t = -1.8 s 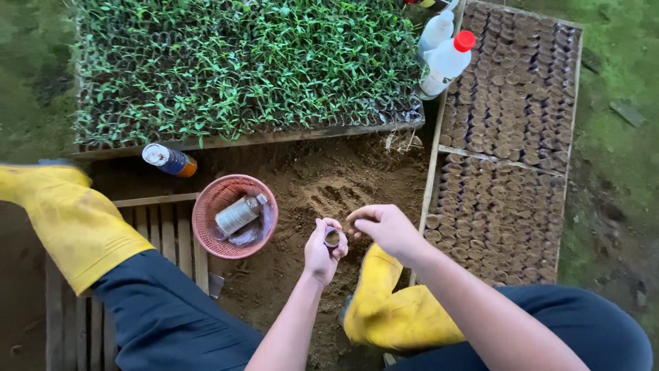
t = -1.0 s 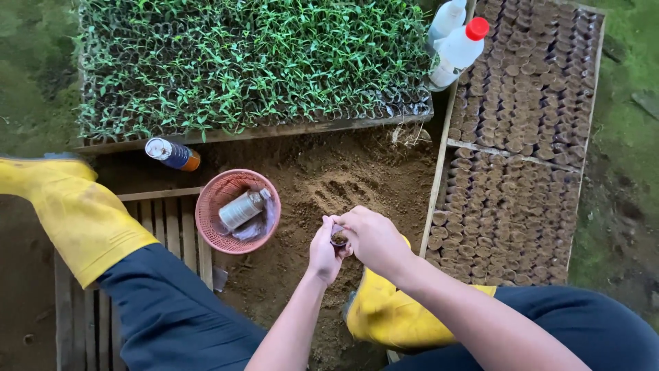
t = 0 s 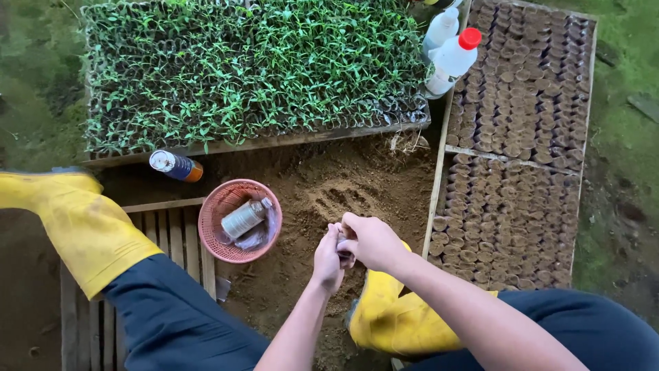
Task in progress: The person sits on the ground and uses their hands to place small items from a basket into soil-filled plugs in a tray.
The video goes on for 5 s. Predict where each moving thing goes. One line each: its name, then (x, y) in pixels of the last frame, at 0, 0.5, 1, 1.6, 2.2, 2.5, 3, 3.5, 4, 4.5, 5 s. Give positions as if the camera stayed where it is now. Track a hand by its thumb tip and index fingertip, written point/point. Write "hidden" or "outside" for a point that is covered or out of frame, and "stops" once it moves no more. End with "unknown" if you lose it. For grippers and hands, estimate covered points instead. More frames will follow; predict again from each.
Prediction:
small soil-filled plastic seedling bag: (344, 248) (342, 247) (339, 244) (339, 244) (338, 246) (338, 245) (324, 241) (324, 241) (330, 243) (336, 244) (338, 249)
left hand: (331, 223)/(349, 238) (334, 221)/(353, 232) (321, 223)/(343, 232) (320, 219)/(347, 233) (325, 221)/(345, 237) (326, 221)/(345, 235) (315, 222)/(328, 230) (314, 223)/(329, 232) (319, 221)/(336, 231) (325, 224)/(340, 235) (328, 223)/(342, 234)
right hand: (342, 248)/(349, 238) (340, 245)/(349, 232) (336, 240)/(347, 229) (335, 247)/(344, 219) (336, 253)/(340, 224) (335, 247)/(341, 225) (354, 228)/(344, 212) (350, 220)/(350, 218) (357, 223)/(357, 225) (349, 247)/(337, 241) (346, 241)/(346, 240)

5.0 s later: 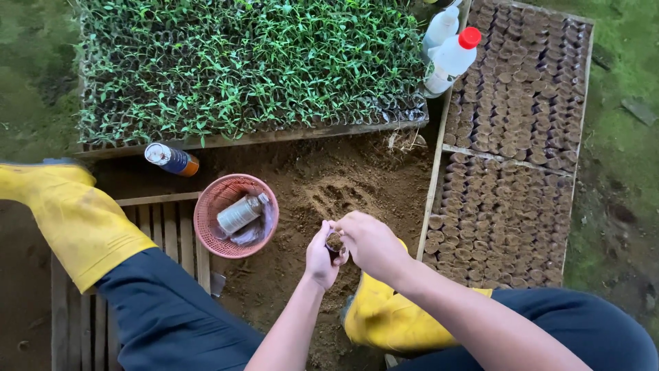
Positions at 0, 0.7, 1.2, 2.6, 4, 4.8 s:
small soil-filled plastic seedling bag: (335, 245) (333, 241) (337, 248) (345, 244) (329, 235) (321, 228)
left hand: (325, 220)/(339, 231) (308, 220)/(335, 227) (332, 219)/(347, 233) (364, 250)/(361, 237) (345, 232)/(346, 224) (337, 230)/(330, 215)
right hand: (343, 237)/(343, 236) (327, 238)/(338, 220) (336, 250)/(334, 219) (347, 238)/(351, 234) (338, 213)/(345, 214) (343, 225)/(337, 213)

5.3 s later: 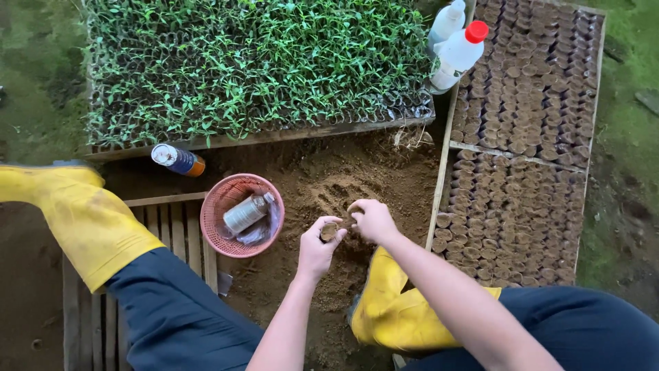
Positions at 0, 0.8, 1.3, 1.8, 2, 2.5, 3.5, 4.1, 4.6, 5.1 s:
small soil-filled plastic seedling bag: (329, 232) (344, 243) (347, 242) (344, 240) (339, 236) stops
left hand: (346, 231)/(341, 221) (360, 249)/(362, 231) (359, 250)/(365, 235) (356, 248)/(353, 228) (352, 241)/(348, 221) (351, 234)/(345, 219) (355, 243)/(351, 224) (348, 236)/(341, 215) (350, 240)/(344, 217) (352, 239)/(347, 216)
right hand: (352, 217)/(348, 214) (360, 245)/(345, 240) (347, 246)/(349, 223) (336, 246)/(338, 218) (340, 237)/(341, 211) (342, 225)/(339, 207) (333, 238)/(335, 210) (356, 244)/(350, 218) (354, 224)/(353, 223) (376, 219)/(372, 234)

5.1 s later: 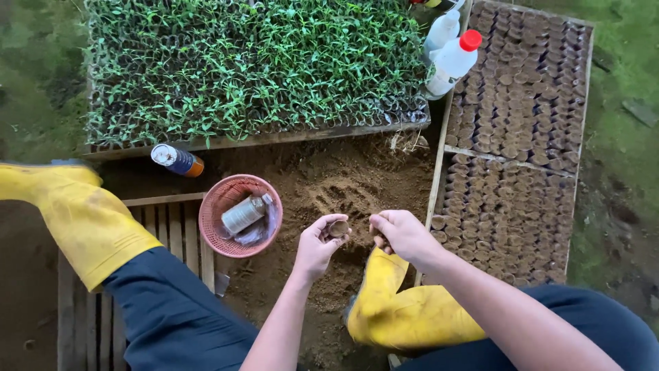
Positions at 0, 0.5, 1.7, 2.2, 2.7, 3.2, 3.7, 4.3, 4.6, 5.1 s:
left hand: (350, 237)/(344, 215) (354, 240)/(349, 217) (360, 241)/(356, 218) (360, 240)/(357, 218) (360, 242)/(359, 223) (364, 243)/(363, 224) (357, 243)/(356, 224) (359, 241)/(355, 222) (354, 238)/(353, 221) (353, 234)/(351, 223)
right hand: (373, 217)/(369, 232) (354, 214)/(367, 228) (349, 228)/(354, 212) (347, 232)/(350, 213) (348, 236)/(349, 214) (343, 236)/(342, 215) (346, 234)/(346, 213) (343, 239)/(342, 205) (343, 235)/(343, 207) (347, 232)/(346, 209)

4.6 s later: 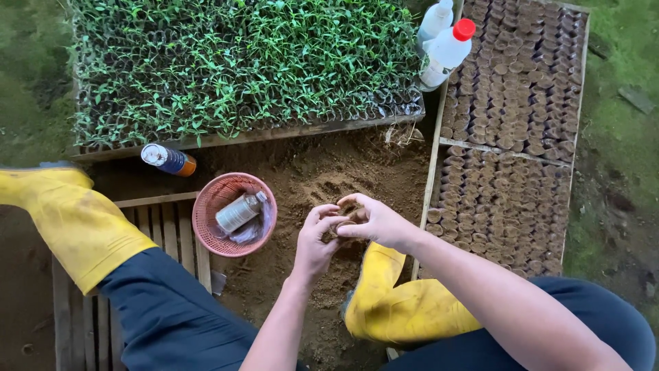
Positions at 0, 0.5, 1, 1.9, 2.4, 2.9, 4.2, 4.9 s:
small soil-filled plastic seedling bag: (335, 231) (335, 229) (337, 228) (340, 227) (334, 224) (342, 225) (457, 195) (452, 193)
left hand: (350, 236)/(348, 219) (348, 232)/(346, 221) (344, 230)/(341, 219) (349, 231)/(344, 218) (340, 231)/(335, 213) (349, 231)/(343, 214) (441, 219)/(442, 198) (436, 214)/(434, 196)
right hand: (338, 234)/(338, 204) (342, 230)/(341, 207) (349, 208)/(347, 208) (339, 215)/(337, 214) (347, 222)/(345, 216) (353, 219)/(353, 220) (455, 192)/(455, 192) (456, 190)/(446, 189)

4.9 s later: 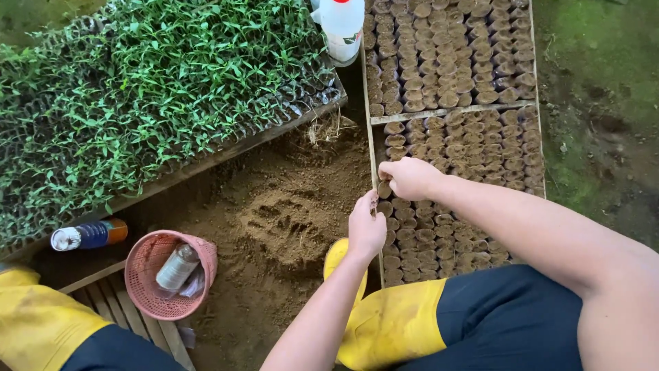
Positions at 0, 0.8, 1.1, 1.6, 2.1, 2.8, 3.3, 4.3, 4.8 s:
small soil-filled plastic seedling bag: (384, 190) (383, 191) (372, 204) (348, 233) stops
small empty clear plastic bag: hidden hidden hidden hidden (209, 262) (197, 293) (210, 294) (193, 298) (214, 288)
left hand: (378, 215)/(375, 192) (378, 217)/(373, 192) (357, 214)/(356, 198) (236, 272)/(237, 264) (211, 261)/(207, 265) (191, 297)/(194, 295) (210, 293)/(211, 296) (175, 297)/(178, 284) (208, 288)/(207, 286)
right hand: (393, 181)/(385, 180) (389, 179)/(383, 179) (359, 202)/(364, 201) (259, 261)/(266, 260) (210, 277)/(215, 268) (216, 285)/(200, 275) (224, 298)/(210, 283) (208, 295)/(196, 284) (221, 297)/(217, 290)

